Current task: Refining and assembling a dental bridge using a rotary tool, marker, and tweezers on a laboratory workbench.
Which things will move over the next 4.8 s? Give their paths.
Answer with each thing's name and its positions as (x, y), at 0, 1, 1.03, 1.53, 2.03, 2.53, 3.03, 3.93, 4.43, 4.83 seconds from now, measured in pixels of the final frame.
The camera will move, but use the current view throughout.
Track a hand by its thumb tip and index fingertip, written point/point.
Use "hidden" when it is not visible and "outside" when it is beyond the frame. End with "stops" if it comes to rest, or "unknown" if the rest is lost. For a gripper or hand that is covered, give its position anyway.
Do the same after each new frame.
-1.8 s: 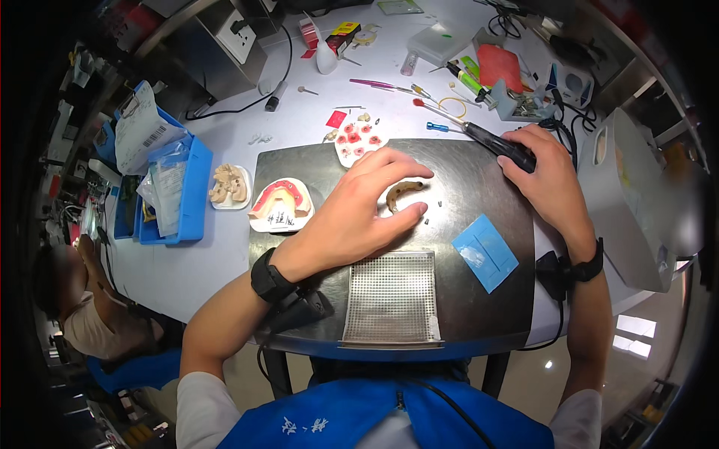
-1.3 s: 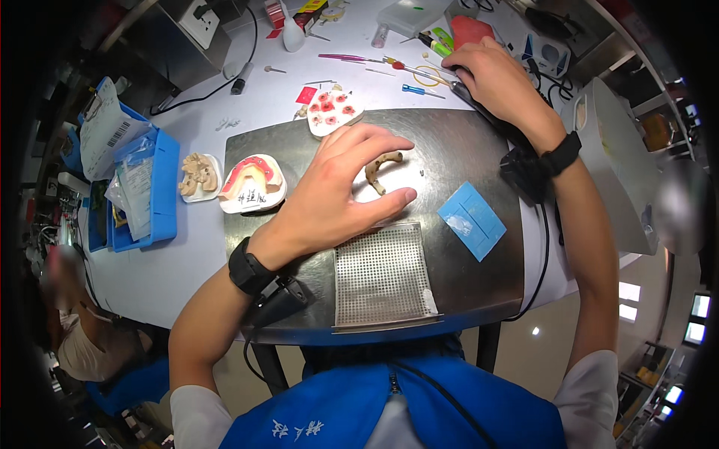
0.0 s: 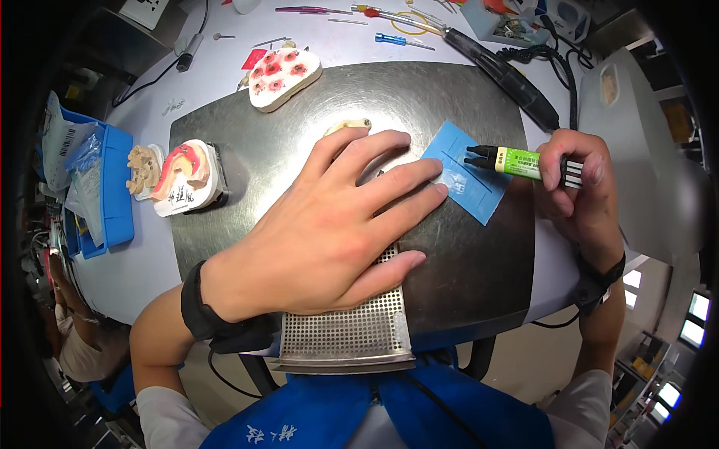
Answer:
green-labelled dual-barrel syringe: (521, 163) (517, 170) (517, 169) (513, 160) (494, 160) (521, 162) (497, 78) (447, 92) stops
left hand: (411, 258)/(442, 190) (404, 258)/(439, 190) (404, 258)/(440, 191) (407, 254)/(444, 189) (412, 252)/(442, 190) (418, 253)/(446, 191) (407, 266)/(430, 211) (69, 288)/(73, 275) (59, 259)/(60, 254) (68, 241)/(71, 241)
right hand: (596, 156)/(541, 187) (587, 143)/(551, 186) (586, 144)/(551, 187) (547, 99)/(542, 167) (497, 103)/(530, 167) (550, 109)/(554, 168) (520, 105)/(510, 64) (452, 224)/(457, 151) (176, 448)/(153, 429) (141, 422)/(131, 412)

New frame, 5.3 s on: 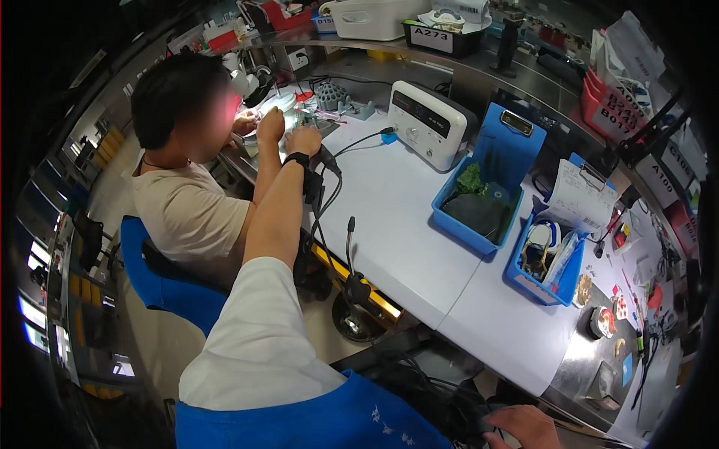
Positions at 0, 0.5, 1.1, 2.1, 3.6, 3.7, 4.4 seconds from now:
left hand: (319, 129)/(309, 134) (319, 122)/(307, 130) (303, 132)/(300, 132) (303, 132)/(298, 131) (347, 109)/(350, 111) (379, 126)/(379, 129) (598, 443)/(603, 435)
right hand: (496, 437)/(498, 421) (486, 426)/(488, 410) (489, 426)/(492, 408) (496, 418)/(498, 398) outside outside outside/(612, 442)

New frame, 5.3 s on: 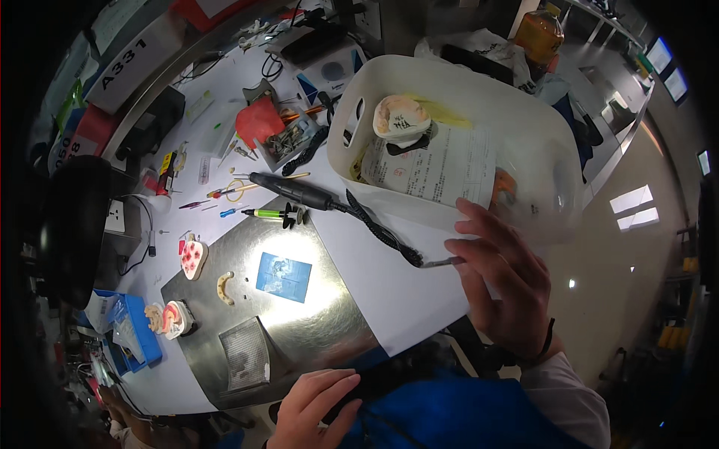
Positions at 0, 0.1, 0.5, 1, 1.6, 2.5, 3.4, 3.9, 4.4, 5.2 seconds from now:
metal scalpel: (444, 263) (439, 284) (413, 234) (322, 254) (322, 260) (326, 261) (324, 264) (323, 264) (322, 260) (317, 258)
left hand: (359, 400)/(356, 376) (363, 382)/(362, 352) (366, 343)/(322, 298) (367, 338)/(324, 302) (357, 327)/(322, 302) stops
right hand: (465, 255)/(467, 245) (454, 266)/(458, 254) (432, 240)/(425, 235) (335, 253)/(322, 250) (338, 255)/(321, 253) (341, 255)/(323, 253) (340, 257)/(320, 257) (338, 257)/(320, 255) (341, 257)/(323, 255) (330, 257)/(321, 254)

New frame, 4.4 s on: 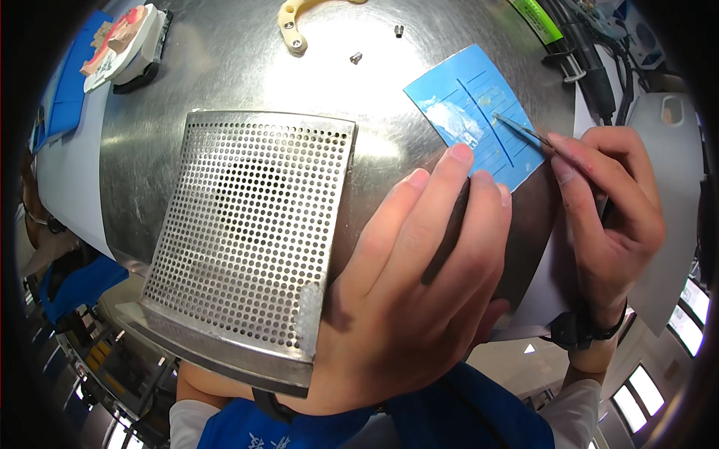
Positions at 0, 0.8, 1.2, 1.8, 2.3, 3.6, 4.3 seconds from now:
metal scalpel: (536, 137) (550, 133) (530, 135) (528, 147) (537, 146) hidden (673, 307)
ivory arch-shaped dental bridge: (292, 8) (292, 8) (292, 8) (311, 12) (367, 152) (335, 54) (369, 115)
blue mixing pad: (476, 113) (482, 115) (482, 115) (482, 115) (498, 115) (419, 48) (419, 48)

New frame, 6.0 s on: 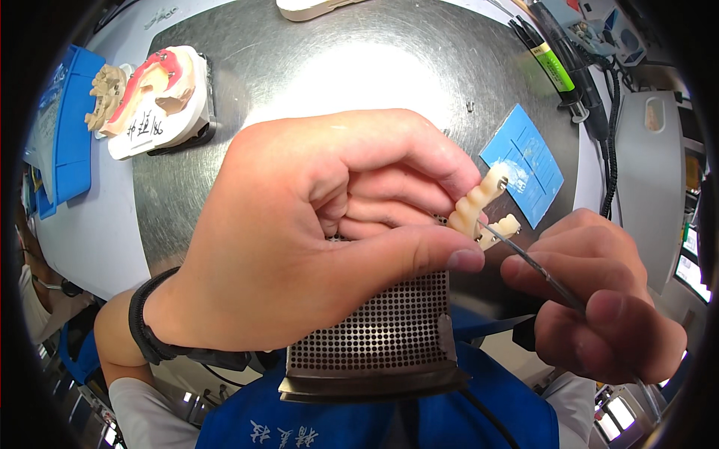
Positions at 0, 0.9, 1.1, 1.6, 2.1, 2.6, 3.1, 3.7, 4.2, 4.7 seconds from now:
metal scalpel: (559, 288) (571, 285) (623, 287) (591, 269) (583, 263) (570, 271) (558, 275) (562, 271) (570, 270) (604, 222)
ivory arch-shaped dental bridge: (467, 209) (466, 204) (482, 207) (476, 205) (475, 209) (472, 209) (464, 208) (464, 209) (465, 207) (467, 188)
left hand: (448, 251)/(457, 177) (446, 246)/(463, 175) (454, 243)/(474, 167) (456, 239)/(470, 166) (453, 240)/(470, 170) (443, 244)/(465, 169) (437, 239)/(457, 170) (432, 240)/(452, 173) (434, 241)/(455, 170) (464, 209)/(474, 150)
right hand: (537, 304)/(621, 306) (550, 305)/(623, 267) (631, 348)/(645, 295) (640, 339)/(642, 281) (619, 313)/(613, 274) (563, 292)/(610, 278) (569, 281)/(613, 263) (573, 298)/(613, 258) (583, 313)/(617, 253) (625, 238)/(619, 206)

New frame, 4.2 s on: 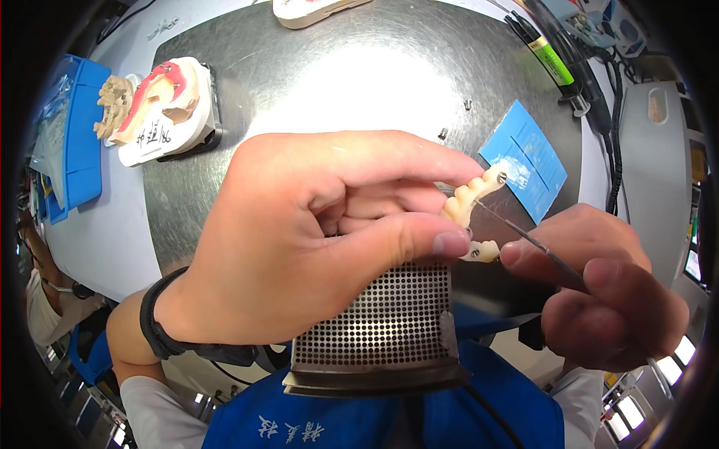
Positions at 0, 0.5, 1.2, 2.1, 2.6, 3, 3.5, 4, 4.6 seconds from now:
metal scalpel: (559, 264) (605, 216) (589, 222) (570, 195) hidden hidden hidden hidden hidden
ivory arch-shaped dental bridge: (461, 204) (459, 186) (459, 208) (434, 212) (414, 113) (439, 146) (432, 143) (440, 193) (431, 189)
small metal implant cylinder: (467, 104) (467, 104) (467, 104) (467, 104) (467, 104) (467, 98) (485, 113) (438, 124) (436, 125)
left hand: (430, 238)/(450, 169) (453, 206)/(466, 148) (449, 227)/(469, 159) (419, 250)/(446, 180) (400, 133)/(421, 85) (420, 162)/(438, 108) (418, 162)/(440, 118) (427, 160)/(448, 131) (416, 138)/(448, 131)
right hand: (578, 308)/(607, 245) (627, 232)/(621, 199) (592, 232)/(598, 217) (546, 216)/(584, 159) (555, 169)/(561, 127) (508, 112)/(492, 89) (522, 132)/(524, 102) (494, 137)/(532, 43) (493, 131)/(491, 44)

